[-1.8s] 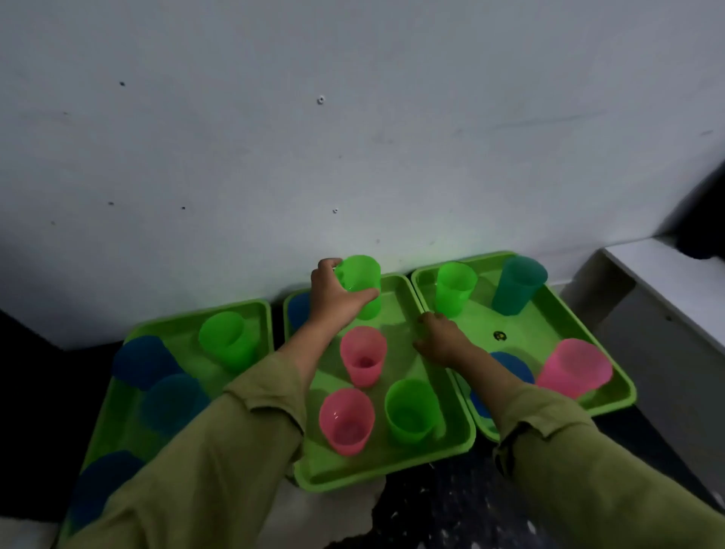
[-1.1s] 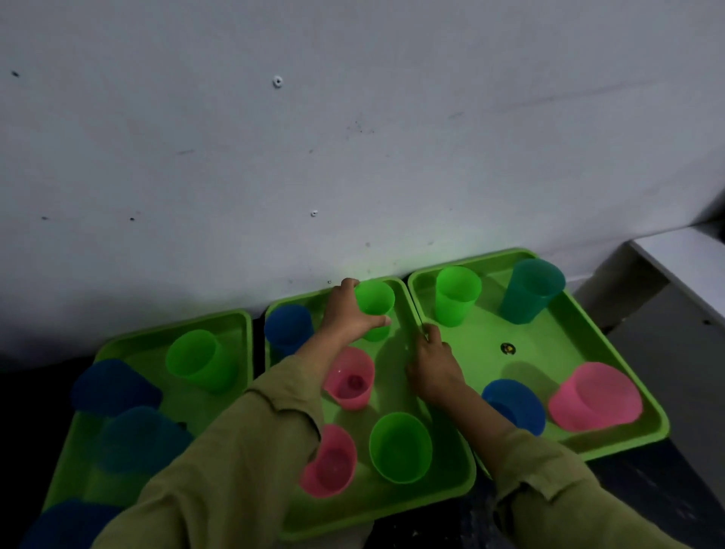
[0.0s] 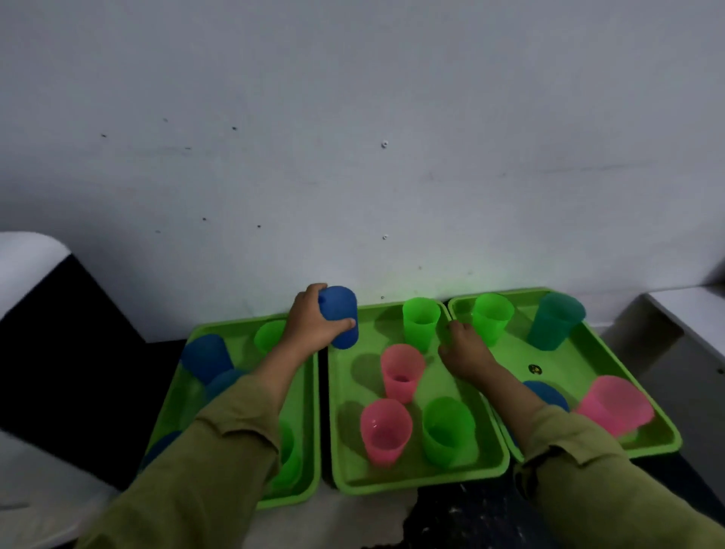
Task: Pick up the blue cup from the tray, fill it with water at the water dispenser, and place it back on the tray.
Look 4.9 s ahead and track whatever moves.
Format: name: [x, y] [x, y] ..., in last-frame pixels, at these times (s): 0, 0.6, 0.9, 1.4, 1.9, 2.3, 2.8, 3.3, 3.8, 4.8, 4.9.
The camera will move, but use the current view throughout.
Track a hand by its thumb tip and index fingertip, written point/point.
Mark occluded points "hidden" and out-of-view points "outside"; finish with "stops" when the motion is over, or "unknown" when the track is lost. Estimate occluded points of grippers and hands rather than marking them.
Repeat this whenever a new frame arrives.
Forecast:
blue plastic cup: [339, 315] [152, 430] [5, 544] outside outside outside outside outside outside outside outside
left hand: [353, 321]/[326, 285] [169, 437]/[153, 372] [19, 544]/[12, 466] outside outside outside outside outside outside outside outside
right hand: [443, 347]/[452, 329] [268, 415]/[291, 378] [146, 483]/[174, 435] [24, 546]/[62, 484] outside/[26, 483] outside/[31, 494] outside/[20, 522] outside/[23, 506] outside/[17, 508] outside/[16, 435] outside

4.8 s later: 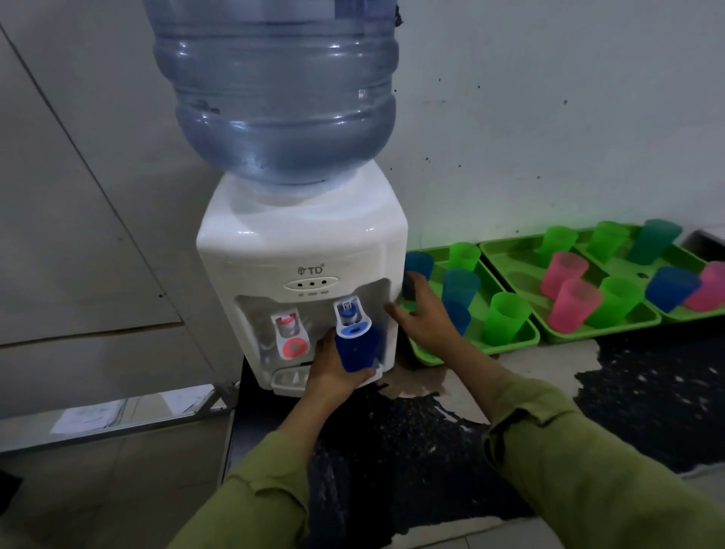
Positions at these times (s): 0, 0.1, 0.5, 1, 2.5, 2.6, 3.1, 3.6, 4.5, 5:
blue plastic cup: [359, 350] [359, 349] [357, 353] [357, 353] [355, 358] [356, 359] [357, 369] [429, 351] [526, 242] [521, 251]
left hand: [376, 373]/[351, 332] [374, 371]/[354, 335] [370, 365]/[343, 334] [369, 365]/[343, 334] [365, 364]/[343, 335] [365, 366]/[343, 337] [379, 375]/[344, 359] [458, 351]/[416, 341] [550, 243]/[519, 222] [540, 254]/[517, 235]
right hand: [384, 303]/[401, 276] [379, 296]/[394, 268] [383, 289]/[397, 278] [382, 289]/[400, 287] [363, 328]/[377, 337] [372, 328]/[386, 326] [454, 353]/[462, 323] [537, 323]/[535, 295] [572, 234]/[571, 219] [561, 240]/[557, 229]

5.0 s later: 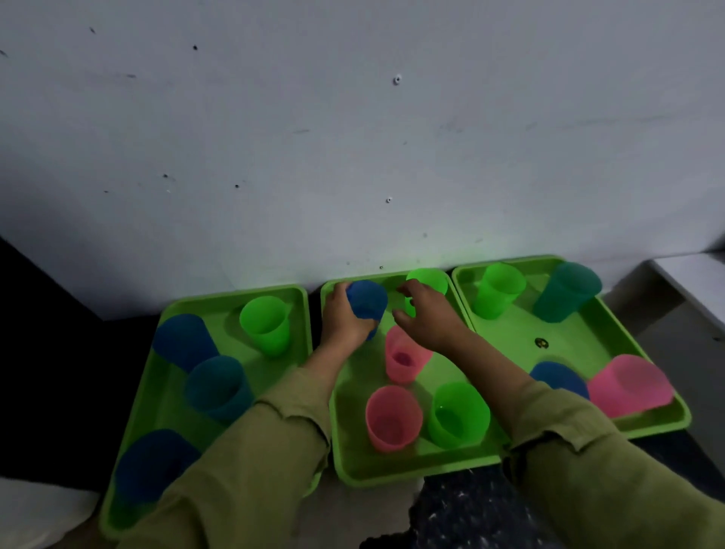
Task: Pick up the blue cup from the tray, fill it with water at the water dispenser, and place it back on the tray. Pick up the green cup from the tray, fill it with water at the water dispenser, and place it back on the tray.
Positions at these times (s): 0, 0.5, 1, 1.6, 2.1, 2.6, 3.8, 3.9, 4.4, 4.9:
green plastic cup: [266, 324] [266, 324] [266, 324] [265, 325] [187, 319] outside outside outside outside outside
left hand: [376, 322]/[353, 287] [363, 323]/[341, 288] [252, 311]/[242, 292] [208, 340]/[198, 320] [132, 363]/[113, 328] outside outside outside outside outside
right hand: [394, 312]/[400, 289] [382, 301]/[387, 279] [290, 330]/[294, 286] [255, 338]/[276, 294] [162, 339]/[205, 275] outside/[24, 447] outside outside outside outside

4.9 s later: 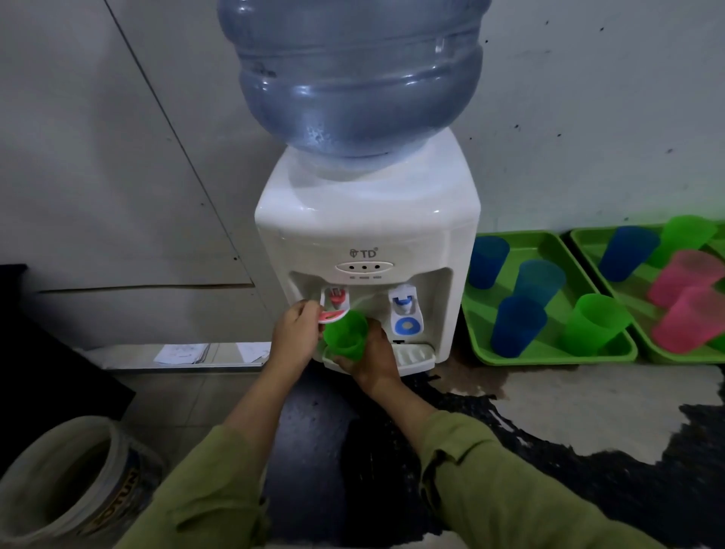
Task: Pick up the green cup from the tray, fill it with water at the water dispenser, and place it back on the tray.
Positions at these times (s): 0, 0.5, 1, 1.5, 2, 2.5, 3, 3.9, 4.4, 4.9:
green plastic cup: [346, 336] [346, 342] [348, 336] [348, 337] [350, 338] [350, 338] [346, 337] [345, 344] [346, 359] [388, 395]
red dispenser tap lever: [332, 315] [329, 313] [329, 313] [329, 313] [329, 313] [329, 313] [329, 313] [343, 328] stops
left hand: [316, 304]/[325, 319] [311, 340]/[318, 341] [371, 359]/[333, 321] [364, 352]/[329, 315] [362, 355]/[331, 319] [363, 354]/[330, 316] [367, 353]/[331, 317] [363, 355]/[336, 329] [362, 376]/[339, 344] [408, 412]/[375, 379]
right hand: [330, 360]/[360, 322] [368, 377]/[379, 355] [435, 342]/[461, 337] [441, 325]/[458, 325] [439, 325]/[457, 318] [444, 328]/[458, 325] [378, 313]/[378, 333] [354, 320]/[358, 327] [390, 333]/[393, 334] [486, 359]/[489, 357]

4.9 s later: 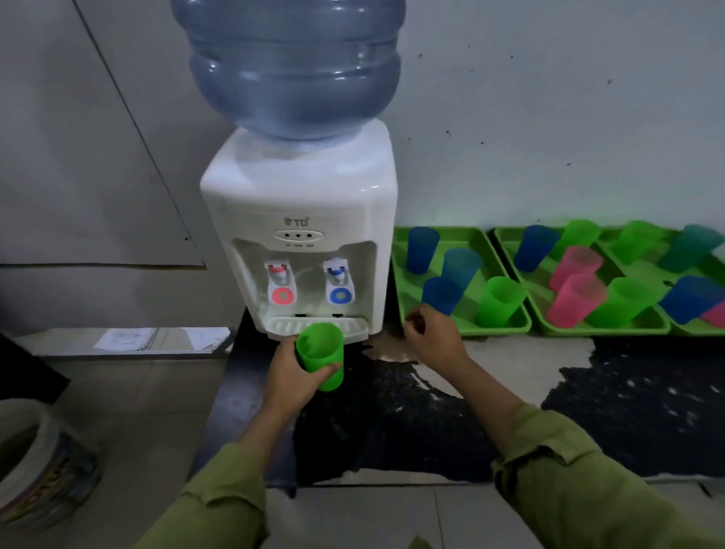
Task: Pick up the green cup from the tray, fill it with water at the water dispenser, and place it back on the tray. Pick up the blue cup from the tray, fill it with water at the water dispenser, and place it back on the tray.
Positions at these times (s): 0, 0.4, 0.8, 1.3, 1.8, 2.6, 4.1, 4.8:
green plastic cup: [322, 353] [420, 293] [477, 210] [485, 203] [477, 233] [474, 240] stops
blue plastic cup: [421, 249] [421, 249] [421, 249] [421, 249] [421, 249] [421, 249] [475, 251] [356, 345]
left hand: [339, 368]/[312, 341] [438, 301]/[402, 282] [495, 213]/[456, 195] [497, 212]/[467, 193] [487, 243]/[460, 222] [469, 225]/[454, 213] [493, 252]/[454, 223] [373, 338]/[341, 317]
right hand: [406, 323]/[410, 322] [485, 288]/[487, 282] [514, 245]/[516, 238] [505, 248]/[509, 239] [496, 261]/[499, 255] [498, 267]/[500, 263] [501, 266]/[498, 258] [403, 294]/[399, 290]

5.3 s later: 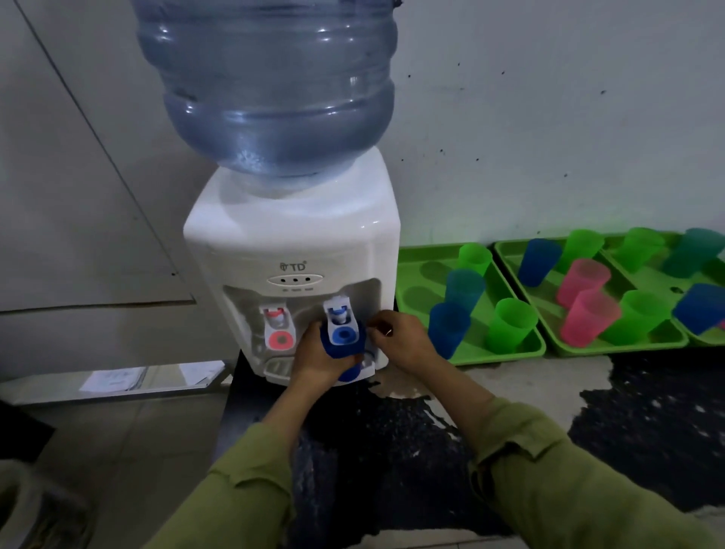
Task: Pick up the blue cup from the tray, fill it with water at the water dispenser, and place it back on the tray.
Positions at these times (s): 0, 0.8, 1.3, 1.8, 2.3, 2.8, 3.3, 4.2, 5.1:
left hand: [361, 351]/[345, 338] [357, 360]/[332, 333] stops
right hand: [371, 328]/[370, 325] [354, 340]/[368, 355] [380, 303]/[388, 313] [373, 284]/[392, 266] [373, 285]/[394, 265] [372, 286]/[394, 265] [372, 285]/[393, 266] [372, 285]/[393, 267] [353, 335]/[372, 346]

